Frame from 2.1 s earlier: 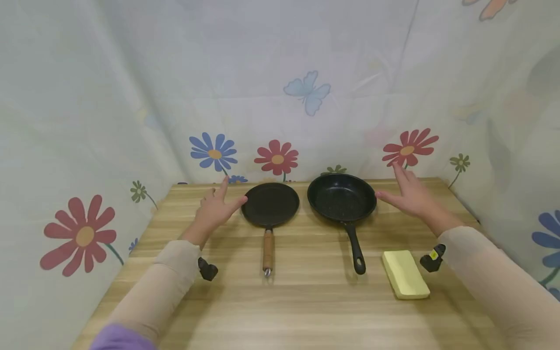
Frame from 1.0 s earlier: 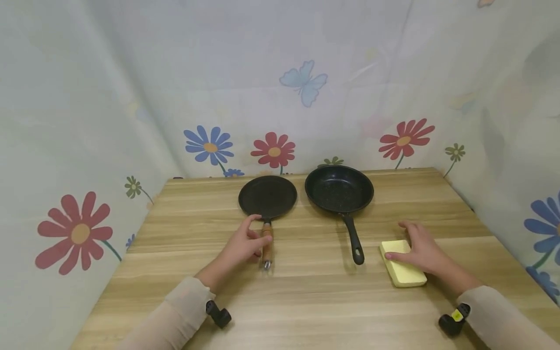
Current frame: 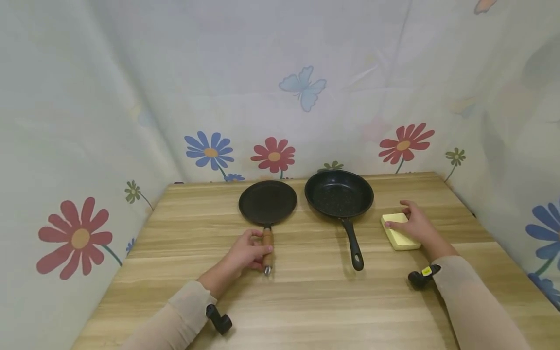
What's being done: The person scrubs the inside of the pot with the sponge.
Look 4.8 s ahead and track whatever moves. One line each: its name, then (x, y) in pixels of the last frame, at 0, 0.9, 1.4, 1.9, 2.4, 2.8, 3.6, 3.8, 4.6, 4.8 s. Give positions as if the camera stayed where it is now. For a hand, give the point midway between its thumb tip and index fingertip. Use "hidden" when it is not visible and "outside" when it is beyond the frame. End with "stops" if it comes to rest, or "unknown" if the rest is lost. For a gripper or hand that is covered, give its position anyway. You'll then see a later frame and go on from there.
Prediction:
yellow rectangular sponge: (400, 231) (395, 223) (395, 222) (387, 189) (341, 172) (303, 175) (272, 186) (267, 187) (259, 191) (258, 191)
right hand: (384, 211) (383, 217) (384, 216) (376, 188) (334, 171) (298, 175) (265, 188) (260, 188) (252, 191) (252, 192)

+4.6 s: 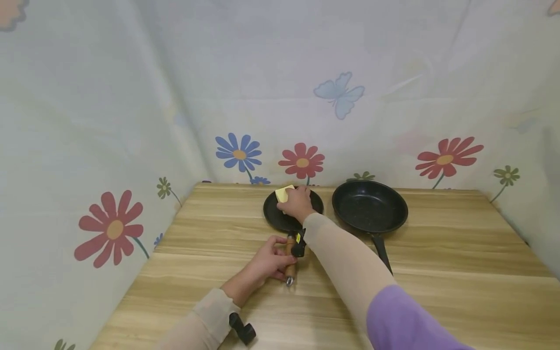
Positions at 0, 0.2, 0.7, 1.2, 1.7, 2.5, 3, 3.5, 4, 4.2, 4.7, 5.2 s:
yellow rectangular sponge: (285, 195) (284, 196) (284, 198) (281, 199) (277, 205) (280, 214) (287, 217) (298, 217) (307, 215) (310, 212) (317, 207) (318, 202)
right hand: (278, 195) (277, 196) (277, 200) (275, 202) (271, 208) (276, 216) (283, 220) (295, 220) (303, 217) (308, 215) (315, 209) (315, 204)

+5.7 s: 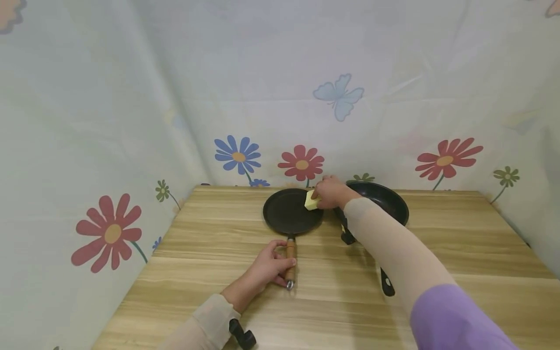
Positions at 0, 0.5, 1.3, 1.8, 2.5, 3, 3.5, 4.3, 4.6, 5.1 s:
yellow rectangular sponge: (312, 200) (308, 198) (300, 197) (299, 197) (296, 196) (294, 197) (292, 197) (289, 198) (287, 198) (282, 199)
right hand: (309, 201) (303, 198) (296, 197) (294, 197) (292, 197) (290, 197) (289, 197) (285, 198) (283, 198) (278, 200)

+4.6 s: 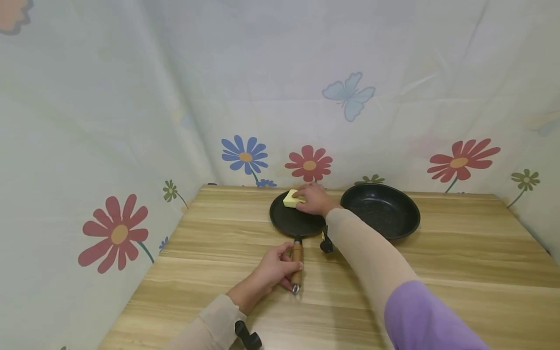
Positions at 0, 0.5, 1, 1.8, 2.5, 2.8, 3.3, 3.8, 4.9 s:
yellow rectangular sponge: (294, 199) (289, 200) (284, 203) (285, 214) (295, 220) (299, 221) (305, 222) (304, 221) (288, 217)
right hand: (290, 199) (285, 201) (280, 205) (282, 216) (292, 223) (297, 224) (303, 224) (301, 223) (285, 219)

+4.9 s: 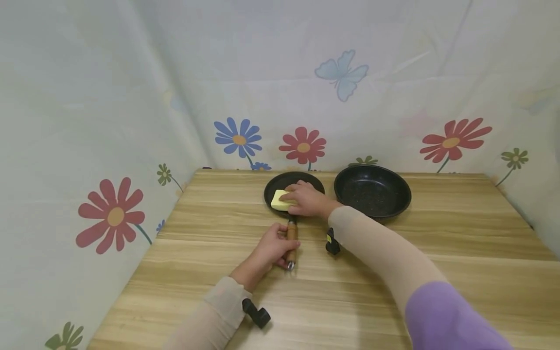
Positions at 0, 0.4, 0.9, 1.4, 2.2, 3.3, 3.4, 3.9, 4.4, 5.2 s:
yellow rectangular sponge: (283, 200) (277, 193) (286, 185) (288, 185) (298, 204) (297, 184) (294, 188) (287, 204) (278, 200) (298, 193)
right hand: (279, 203) (274, 195) (282, 187) (283, 188) (296, 206) (293, 187) (291, 191) (284, 206) (275, 203) (296, 194)

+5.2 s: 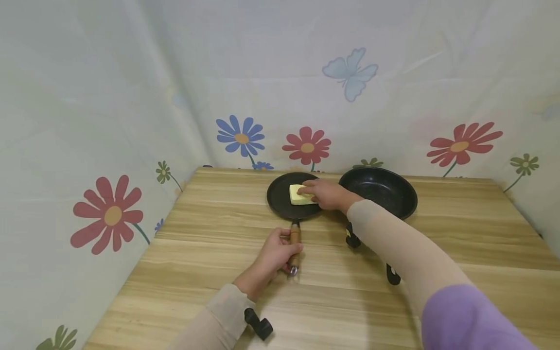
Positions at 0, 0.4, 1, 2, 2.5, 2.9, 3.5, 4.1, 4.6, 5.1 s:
yellow rectangular sponge: (301, 194) (298, 184) (295, 191) (295, 184) (295, 187) (288, 204) (278, 193) (294, 184) (296, 198) (278, 202)
right hand: (299, 196) (295, 187) (292, 194) (292, 186) (293, 190) (287, 207) (275, 195) (291, 187) (294, 200) (275, 204)

